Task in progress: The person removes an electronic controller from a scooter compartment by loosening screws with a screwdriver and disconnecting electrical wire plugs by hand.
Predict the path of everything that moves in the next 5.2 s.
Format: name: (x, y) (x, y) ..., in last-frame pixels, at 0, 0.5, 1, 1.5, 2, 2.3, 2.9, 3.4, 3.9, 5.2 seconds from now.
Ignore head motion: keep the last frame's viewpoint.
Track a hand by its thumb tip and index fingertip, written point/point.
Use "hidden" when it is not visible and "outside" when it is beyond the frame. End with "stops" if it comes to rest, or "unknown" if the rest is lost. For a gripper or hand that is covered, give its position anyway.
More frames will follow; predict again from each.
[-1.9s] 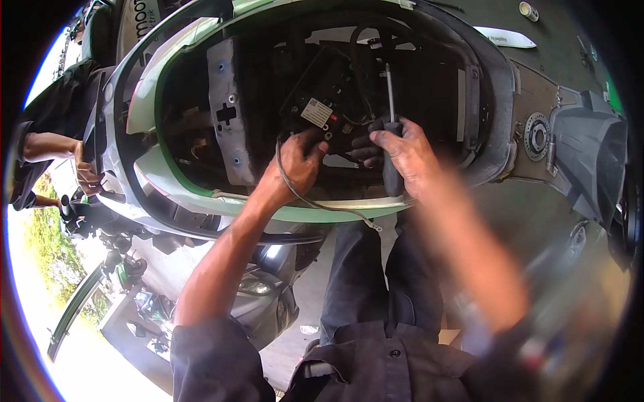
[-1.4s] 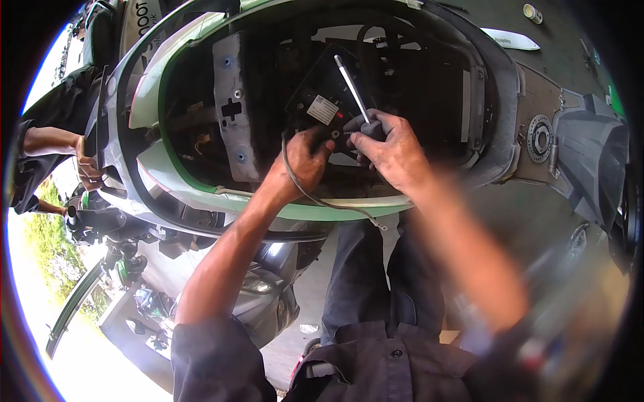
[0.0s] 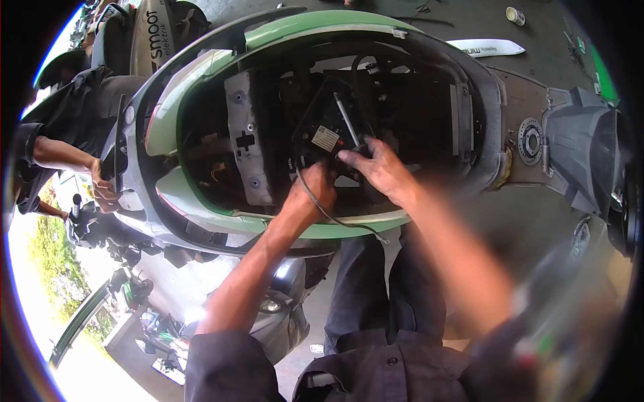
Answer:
grey-handled screwdriver: (359, 147) (399, 184) (388, 182) (383, 172) (373, 161) (371, 167) (377, 151) (389, 146) (395, 156) (399, 160)
right hand: (343, 154)/(347, 151) (413, 211)/(407, 175) (402, 203)/(393, 171) (402, 191)/(388, 158) (403, 181)/(400, 156) (397, 181)/(397, 156) (416, 164)/(405, 129) (433, 160)/(412, 126) (441, 178)/(423, 147) (440, 181)/(424, 150)

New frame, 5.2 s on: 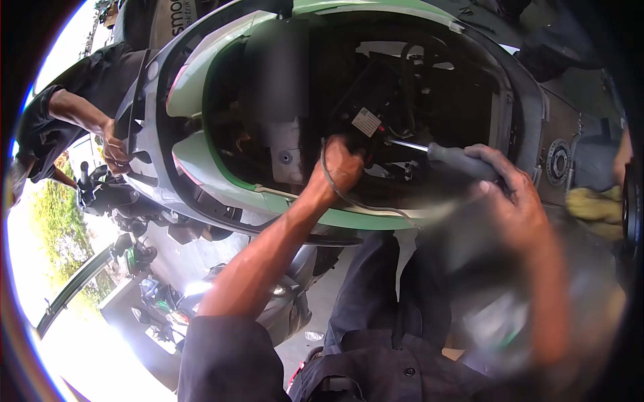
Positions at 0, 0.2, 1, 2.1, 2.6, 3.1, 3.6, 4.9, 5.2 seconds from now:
grey-handled screwdriver: (448, 156) (447, 157) (443, 154) (428, 152) (426, 152) (423, 153) (432, 150) stops
right hand: (486, 186)/(475, 150) (487, 185)/(473, 154) (477, 178)/(469, 153) (470, 190)/(451, 151) (464, 185)/(451, 146) (450, 194)/(453, 153) (463, 171)/(479, 161) (454, 190)/(459, 158) (448, 186)/(462, 152)

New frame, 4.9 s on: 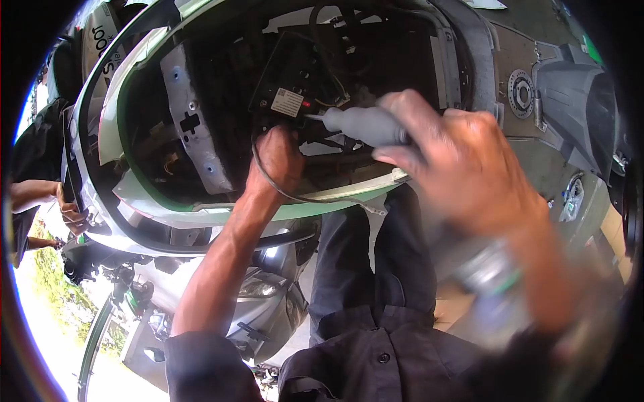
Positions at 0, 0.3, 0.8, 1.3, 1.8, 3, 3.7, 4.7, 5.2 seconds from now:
grey-handled screwdriver: (357, 123) (353, 120) (371, 116) (396, 127) (382, 116) (372, 117) hidden hidden hidden
black controller box with white label: (287, 79) (286, 80) (285, 79) (282, 78) (285, 78) (284, 79) (277, 71) (272, 77) (278, 74)
left hand: (293, 136)/(290, 138) (294, 135)/(291, 133) (294, 135)/(290, 126) (289, 136)/(285, 128) (294, 134)/(287, 129) (297, 136)/(287, 130) (291, 133)/(285, 127) (285, 134)/(281, 122) (305, 137)/(293, 135)
right hand: (393, 154)/(390, 114) (380, 152)/(389, 106) (393, 136)/(406, 91) (398, 163)/(412, 133) (400, 111)/(421, 110) (384, 135)/(409, 122) (396, 152)/(419, 129) (401, 144)/(412, 118) (371, 154)/(393, 116)

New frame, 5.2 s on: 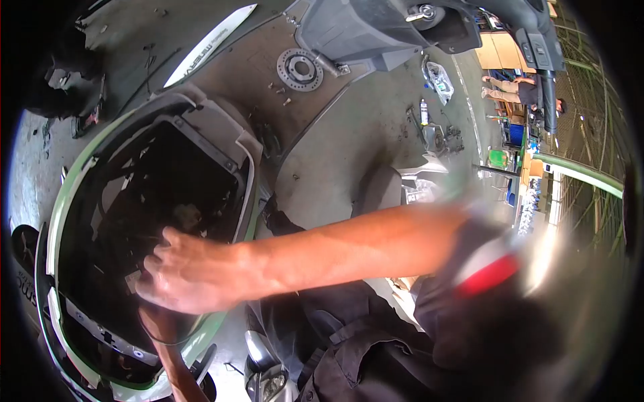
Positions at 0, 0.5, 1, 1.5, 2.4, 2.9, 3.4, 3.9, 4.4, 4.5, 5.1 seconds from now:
grey-handled screwdriver: hidden (142, 260) (144, 276) (146, 289) (199, 262) (313, 175) (271, 214) hidden hidden hidden (305, 201)
black controller box with white label: (121, 261) (122, 259) (121, 259) (134, 253) (129, 263) (128, 256) (128, 261) stops
left hand: (162, 291)/(160, 292) (157, 291)/(155, 290) (162, 288)/(160, 288) (154, 287)/(154, 280) (156, 295)/(156, 296) (173, 321)/(156, 302) (168, 319)/(158, 303) (173, 317)/(157, 300) (160, 348)/(161, 347) (121, 312)/(119, 308) (121, 234)/(107, 214)
right hand: (161, 303)/(152, 270) (161, 290)/(164, 260) (166, 297)/(164, 289) (154, 301)/(153, 277) (234, 285)/(216, 262) (306, 167)/(302, 186) (260, 210)/(266, 207) (259, 212)/(258, 201) (264, 215)/(259, 206) (263, 214)/(257, 204) (289, 174)/(285, 176)

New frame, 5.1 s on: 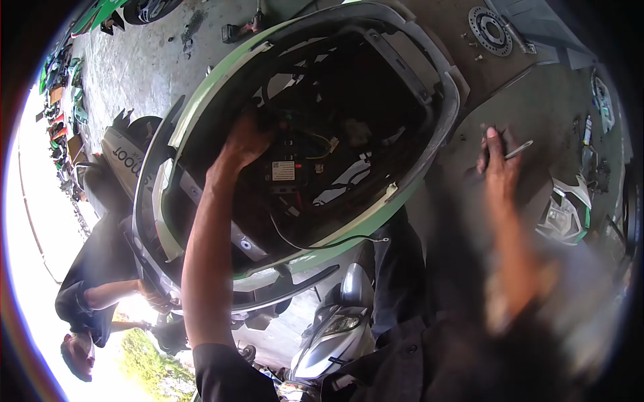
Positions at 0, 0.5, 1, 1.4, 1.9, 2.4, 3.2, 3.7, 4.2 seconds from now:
grey-handled screwdriver: (495, 163) (316, 122) (321, 113) (332, 142) (349, 157) (341, 112) (323, 112) (314, 114) (248, 122)
black controller box with white label: (279, 154) (280, 166) (272, 183) (272, 185) (261, 181) (269, 183) (266, 182) (269, 183) (273, 181)
grey cable with white plug: (278, 79) (278, 79) (278, 79) (278, 79) (278, 79) (278, 79) (315, 121) (311, 123) (247, 123)
left hand: (282, 123)/(269, 102) (265, 144)/(252, 125) (249, 166)/(231, 152) (247, 177)/(227, 161) (251, 176)/(217, 156) (254, 176)/(223, 158) (252, 177)/(224, 159) (256, 177)/(234, 153) (258, 174)/(235, 156)
right hand: (490, 128)/(483, 129) (328, 124)/(317, 124) (299, 117)/(299, 106) (322, 153)/(312, 142) (346, 162)/(344, 147) (348, 109)/(319, 93) (314, 124)/(315, 120) (298, 129)/(295, 130) (237, 143)/(254, 139)

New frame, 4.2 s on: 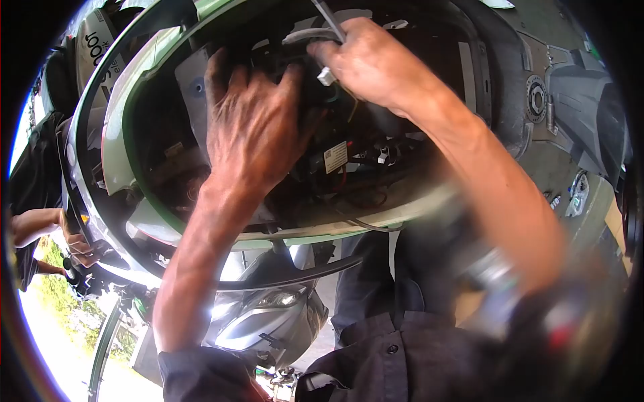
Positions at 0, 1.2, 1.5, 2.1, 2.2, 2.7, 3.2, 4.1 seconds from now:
grey-handled screwdriver: (342, 36) (388, 148) (371, 157) (375, 153) (383, 148) (398, 133) (399, 138) (371, 196)
black controller box with white label: (322, 126) (307, 121) (312, 114) (319, 126) (317, 126) (316, 130) (315, 111) (311, 129)
grey cable with white plug: (307, 38) (359, 118) (355, 115) (373, 107) (381, 107) (393, 84) (390, 94) (367, 116)
left hand: (316, 108)/(297, 67) (311, 94)/(293, 65) (309, 93)/(295, 66) (307, 95)/(300, 63) (308, 94)/(301, 62) (309, 95)/(301, 66) (311, 131)/(325, 103) (307, 104)/(311, 81)
right hand: (310, 52)/(330, 61) (342, 156)/(348, 142) (333, 153)/(342, 134) (329, 142)/(345, 157) (334, 138)/(340, 161) (348, 114)/(351, 136) (350, 111)/(356, 143) (351, 170)/(341, 152)

